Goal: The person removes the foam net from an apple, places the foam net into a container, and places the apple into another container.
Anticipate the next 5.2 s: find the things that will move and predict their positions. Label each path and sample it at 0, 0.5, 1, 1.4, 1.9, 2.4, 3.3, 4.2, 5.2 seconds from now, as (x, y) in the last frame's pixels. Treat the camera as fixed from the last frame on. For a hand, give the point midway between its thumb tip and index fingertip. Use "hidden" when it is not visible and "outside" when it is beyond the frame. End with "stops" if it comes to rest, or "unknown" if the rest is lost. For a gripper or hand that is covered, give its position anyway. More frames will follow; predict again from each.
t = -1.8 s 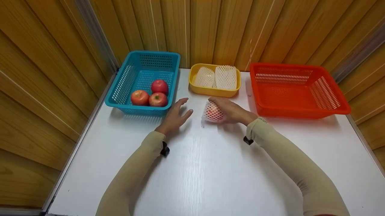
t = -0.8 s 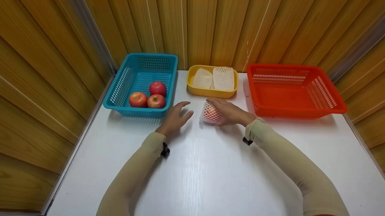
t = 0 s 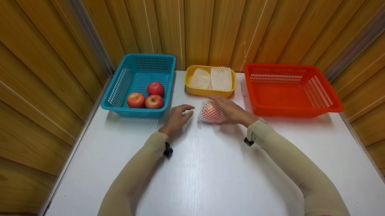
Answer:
white foam net: (211, 112) (215, 112) (215, 112) (219, 114) (220, 114) (221, 115) (221, 115) stops
left hand: (197, 112) (202, 113) (207, 111) (212, 112) (215, 113) (218, 112) (216, 112) (214, 113) (213, 113)
right hand: (213, 111) (220, 111) (225, 112) (228, 113) (230, 114) (233, 116) (232, 116) (226, 114) (226, 112)

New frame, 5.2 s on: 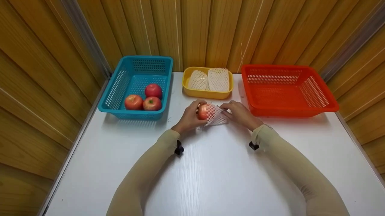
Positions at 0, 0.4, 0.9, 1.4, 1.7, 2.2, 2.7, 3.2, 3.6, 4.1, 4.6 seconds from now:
red apple: (206, 112) (201, 113) (194, 113) (190, 117) stops
white foam net: (216, 115) (216, 113) (213, 109) (212, 107) (212, 104) (214, 99) (210, 87) (200, 78) (201, 71) (199, 71) (197, 74)
left hand: (211, 114) (208, 113) (200, 114) (197, 116) stops
right hand: (223, 113) (224, 110) (224, 106) (222, 102) (221, 101) (222, 94) (218, 91) (210, 84) (207, 81) (205, 82) (204, 84)

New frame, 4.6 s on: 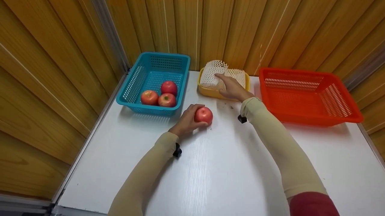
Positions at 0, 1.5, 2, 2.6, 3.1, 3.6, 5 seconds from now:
red apple: (204, 116) (204, 116) (204, 116) (204, 116) (204, 116) (206, 116) (197, 101)
left hand: (210, 116) (210, 116) (210, 116) (210, 116) (210, 117) (211, 119) (204, 104)
right hand: (220, 84) (209, 83) (209, 88) (211, 92) (211, 89) unknown

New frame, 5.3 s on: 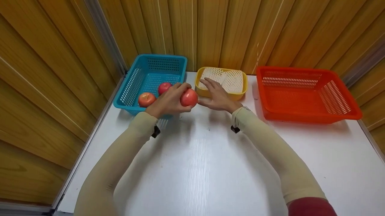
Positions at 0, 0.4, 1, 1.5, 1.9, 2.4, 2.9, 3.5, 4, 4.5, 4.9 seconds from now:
red apple: (189, 98) (178, 91) (168, 84) (163, 80) (158, 76) (152, 74) (155, 74) (153, 78) (153, 83) (154, 88) (154, 88)
left hand: (196, 101) (186, 93) (174, 87) (170, 83) (164, 79) (158, 77) (160, 77) (157, 80) (156, 82) (154, 86) (153, 87)
right hand: (202, 93) (198, 94) (191, 96) (185, 97) (178, 99) (174, 103) stops

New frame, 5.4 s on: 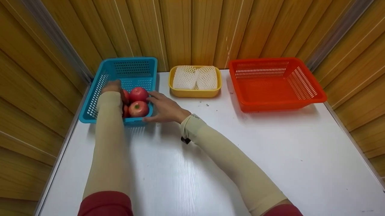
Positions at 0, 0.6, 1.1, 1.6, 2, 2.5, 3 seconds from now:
left hand: (124, 94) (127, 95) (127, 95) (130, 87) (132, 84) (133, 85) (133, 91)
right hand: (148, 111) (148, 111) (148, 111) (148, 109) (154, 107) (172, 101) (197, 99)

